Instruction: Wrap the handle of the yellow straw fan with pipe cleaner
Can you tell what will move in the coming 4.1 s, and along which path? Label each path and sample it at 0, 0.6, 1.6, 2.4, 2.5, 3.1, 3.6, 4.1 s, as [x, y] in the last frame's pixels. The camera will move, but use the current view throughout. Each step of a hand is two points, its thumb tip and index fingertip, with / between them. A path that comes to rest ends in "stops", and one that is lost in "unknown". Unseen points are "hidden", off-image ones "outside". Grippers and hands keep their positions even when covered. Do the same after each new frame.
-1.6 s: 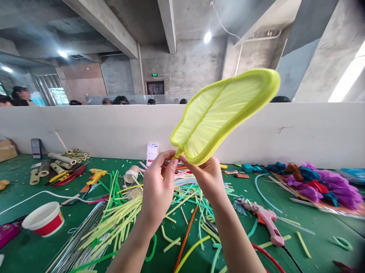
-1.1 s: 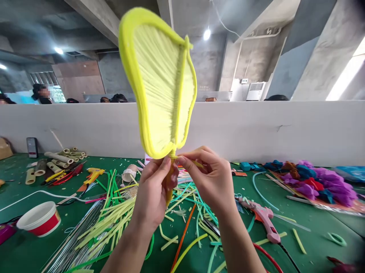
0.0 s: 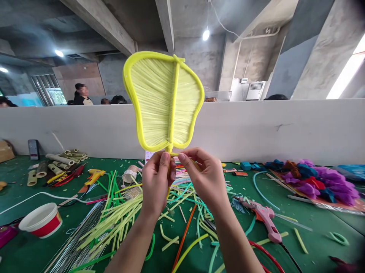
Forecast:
yellow straw fan: [167, 110] [161, 124] [186, 110] [175, 108] [171, 108] [179, 109] [204, 108] [198, 99]
yellow pipe cleaner: [179, 155] [187, 164] [190, 164] [178, 160] [177, 160] [185, 188] [190, 188] [194, 183]
left hand: [171, 151]/[172, 163] [165, 152]/[169, 167] [175, 153]/[180, 151] [173, 154]/[169, 150] [172, 153]/[168, 150] [176, 155]/[172, 158] [175, 160]/[179, 156] [181, 158]/[183, 171]
right hand: [179, 155]/[177, 158] [173, 154]/[171, 158] [179, 159]/[178, 162] [179, 156]/[179, 161] [177, 158]/[177, 162] [174, 153]/[170, 152] [178, 151]/[175, 151] [182, 151]/[181, 156]

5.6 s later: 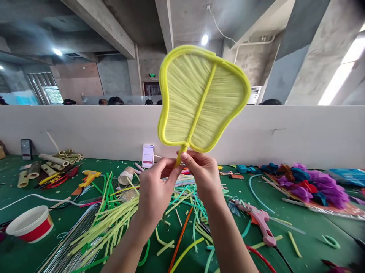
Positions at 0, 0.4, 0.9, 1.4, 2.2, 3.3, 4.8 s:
yellow straw fan: [201, 106] [197, 110] [193, 102] [207, 107] [198, 104] [193, 118] [191, 120]
yellow pipe cleaner: [184, 154] [181, 159] [190, 189] [180, 160] [177, 161] [182, 159] [177, 159]
left hand: [184, 166]/[182, 165] [181, 163]/[182, 171] [178, 167]/[186, 173] [181, 163]/[183, 167] [181, 169]/[185, 172] [177, 168]/[182, 176] [177, 165]/[180, 171]
right hand: [180, 154]/[179, 155] [183, 155]/[182, 159] [181, 156]/[176, 166] [182, 155]/[181, 159] [178, 158]/[179, 162] [181, 157]/[175, 166] [179, 154]/[173, 160]

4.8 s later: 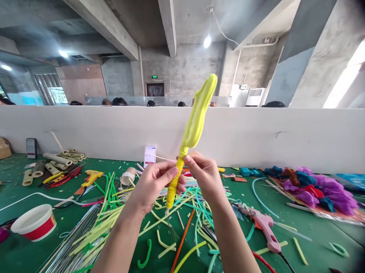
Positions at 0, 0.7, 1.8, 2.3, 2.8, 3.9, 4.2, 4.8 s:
yellow straw fan: [196, 121] [201, 112] [202, 108] [204, 110] [198, 100] [210, 113] [199, 106] [202, 113]
yellow pipe cleaner: [181, 161] [183, 162] [184, 164] [185, 163] [185, 167] [184, 162] [182, 164] [181, 162]
left hand: [181, 167]/[184, 173] [189, 171]/[187, 168] [186, 173]/[186, 175] [190, 174]/[188, 168] [185, 177]/[187, 177] [187, 170]/[186, 166] [185, 170]/[186, 169] [187, 168]/[186, 166]
right hand: [183, 156]/[177, 161] [185, 154]/[183, 159] [188, 159]/[187, 164] [183, 157]/[183, 165] [188, 160]/[186, 170] [181, 159]/[183, 165] [183, 158]/[183, 166] [181, 156]/[182, 160]

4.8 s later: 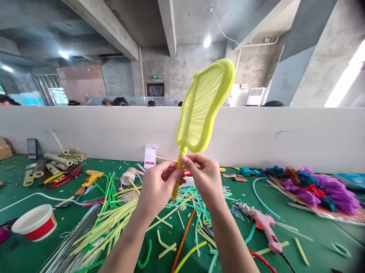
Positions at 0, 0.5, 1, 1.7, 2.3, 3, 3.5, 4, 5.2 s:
yellow straw fan: [201, 114] [186, 117] [187, 126] [180, 124] [205, 132] [209, 126] [192, 132] [178, 125] [164, 147]
left hand: [187, 169]/[186, 167] [180, 173]/[184, 176] [184, 171]/[187, 174] [169, 157]/[172, 164] [183, 166]/[186, 165] [178, 166]/[181, 161] [177, 166]/[176, 166] [168, 155]/[169, 168] [166, 164]/[165, 162]
right hand: [181, 157]/[181, 160] [180, 159]/[177, 165] [182, 159]/[182, 168] [179, 156]/[174, 154] [186, 158]/[181, 157] [182, 158]/[180, 154] [177, 156]/[175, 159] [173, 156]/[165, 157] [158, 177]/[162, 171]

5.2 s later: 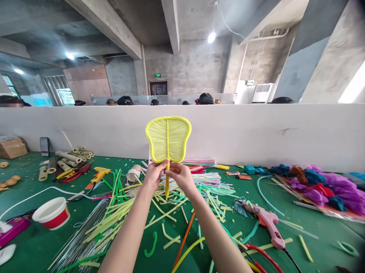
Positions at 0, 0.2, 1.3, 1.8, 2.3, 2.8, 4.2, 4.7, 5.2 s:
yellow straw fan: [168, 144] [171, 145] [161, 150] [156, 155] [145, 151] [164, 147] [151, 152] [149, 150] [154, 150]
right hand: [163, 173]/[166, 167] [163, 172]/[165, 166] [157, 181]/[164, 165] [165, 171]/[170, 159] [159, 188]/[162, 193] [156, 184]/[156, 186] [175, 204]/[164, 191] unknown

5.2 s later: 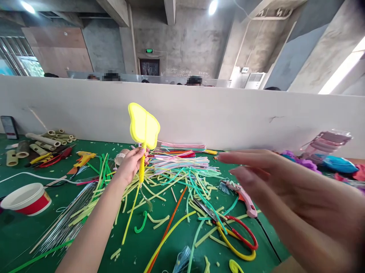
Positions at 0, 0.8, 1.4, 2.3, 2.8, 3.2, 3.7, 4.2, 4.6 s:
yellow straw fan: [144, 132] [141, 129] [133, 128] [125, 122] [138, 109] [153, 84] [156, 71] [218, 60] [223, 68]
yellow pipe cleaner: hidden hidden hidden [145, 171] [172, 136] [160, 146] [171, 159] [177, 167] [176, 168]
left hand: [149, 149]/[149, 151] [148, 148]/[148, 149] [141, 145]/[143, 148] [134, 144]/[134, 146] [136, 137]/[142, 142] [142, 142]/[147, 139] [138, 145]/[150, 137] [147, 148]/[153, 138] [146, 152]/[151, 137]
right hand: [235, 173]/[221, 155] [187, 162]/[189, 160] [163, 170]/[164, 166] [146, 174]/[146, 170] [172, 141]/[167, 141] [163, 152]/[157, 148] [163, 154]/[158, 157] [166, 158]/[160, 160] [166, 163]/[162, 165]

